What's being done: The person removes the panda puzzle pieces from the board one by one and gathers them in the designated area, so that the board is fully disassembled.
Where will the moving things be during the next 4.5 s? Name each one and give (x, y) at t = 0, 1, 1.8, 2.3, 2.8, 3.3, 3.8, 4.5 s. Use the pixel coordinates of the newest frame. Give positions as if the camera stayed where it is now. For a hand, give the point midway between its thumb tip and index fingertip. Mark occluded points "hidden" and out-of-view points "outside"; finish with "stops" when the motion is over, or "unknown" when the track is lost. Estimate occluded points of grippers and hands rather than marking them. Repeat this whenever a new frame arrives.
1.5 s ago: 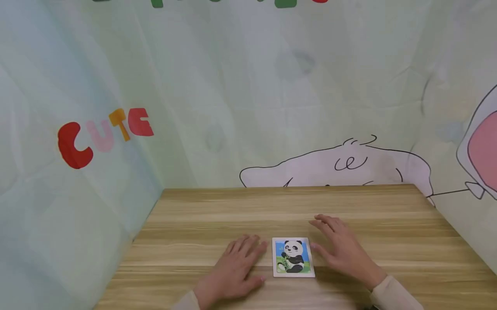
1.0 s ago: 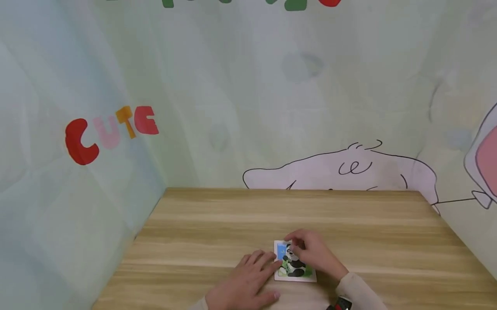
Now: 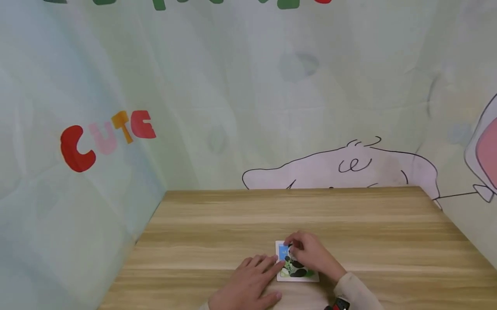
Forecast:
blue sky corner puzzle piece: (284, 250) (284, 250) (321, 243) (326, 243) hidden hidden hidden hidden
left hand: (275, 274) (276, 273) (277, 272) (276, 272) (279, 271) (288, 270) stops
right hand: (279, 246) (277, 245) (310, 235) (314, 237) (294, 242) (290, 247) (291, 245) (289, 242)

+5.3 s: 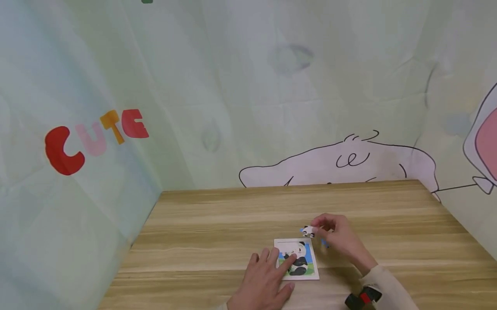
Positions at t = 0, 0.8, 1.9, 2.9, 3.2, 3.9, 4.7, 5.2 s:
panda face puzzle piece: (308, 232) (347, 239) stops
panda ear and sky corner puzzle piece: (306, 247) (306, 247) (305, 247) (305, 245) (304, 244) (328, 237) (367, 240) (369, 240)
right hand: (302, 227) (338, 235) (294, 249) (295, 247) (295, 243) (319, 231) (353, 232) (329, 236)

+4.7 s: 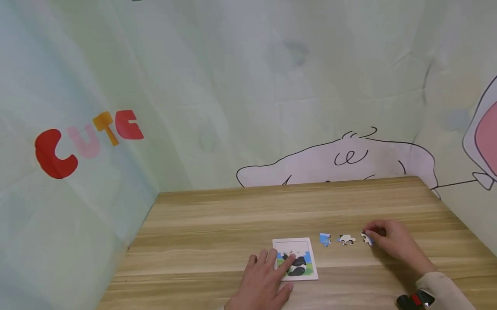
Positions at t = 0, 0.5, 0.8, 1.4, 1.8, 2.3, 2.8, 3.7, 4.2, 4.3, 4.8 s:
panda paw, sky and grass puzzle piece: (282, 257) (282, 257) (282, 257) (282, 257) (282, 258) (282, 257) (284, 249) (331, 253) (328, 256) (328, 257) hidden
right hand: (353, 231) (328, 236) (298, 245) (278, 250) (279, 250) (276, 251) (277, 244) (323, 248) (320, 249) (320, 249) (293, 246)

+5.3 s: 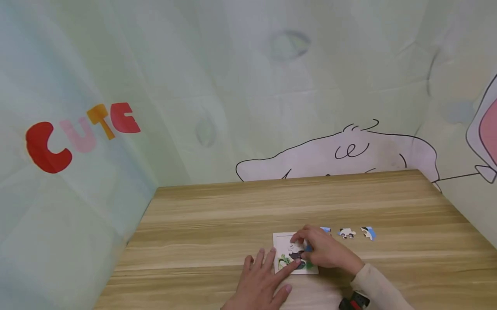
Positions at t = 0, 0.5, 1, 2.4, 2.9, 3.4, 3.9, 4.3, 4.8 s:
black and white panda chest puzzle piece: (296, 252) (295, 251) (299, 245) (354, 249) stops
panda shoulder and sky puzzle piece: (308, 250) (308, 250) (308, 250) (308, 250) (308, 250) (307, 251) (306, 250) (329, 240) (373, 248)
right hand: (286, 249) (288, 248) (290, 235) (327, 240) (297, 250) (298, 251) (300, 245) (320, 234) (364, 241)

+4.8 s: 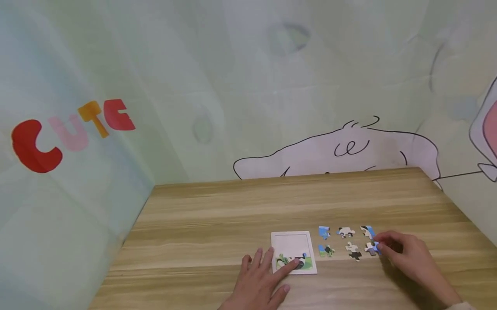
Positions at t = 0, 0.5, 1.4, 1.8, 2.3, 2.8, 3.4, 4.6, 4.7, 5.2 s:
green bamboo corner puzzle piece: (281, 261) (281, 261) (282, 262) (282, 262) (282, 261) (315, 255) (333, 270) stops
right hand: (363, 241) (366, 242) (274, 249) (274, 252) (272, 253) (304, 246) (320, 261) (289, 258) stops

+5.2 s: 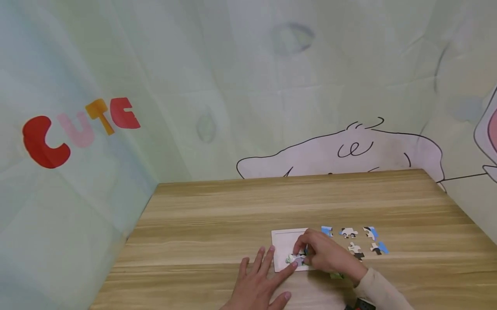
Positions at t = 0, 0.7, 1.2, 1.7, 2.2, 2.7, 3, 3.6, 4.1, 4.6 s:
panda leg and grass puzzle piece: (296, 259) (294, 259) (296, 255) (312, 250) (335, 252) (355, 267) (362, 272) (364, 273) (364, 277) hidden
right hand: (291, 258) (287, 256) (289, 248) (304, 242) (326, 245) (345, 259) (353, 265) (350, 262) (309, 248) (292, 250)

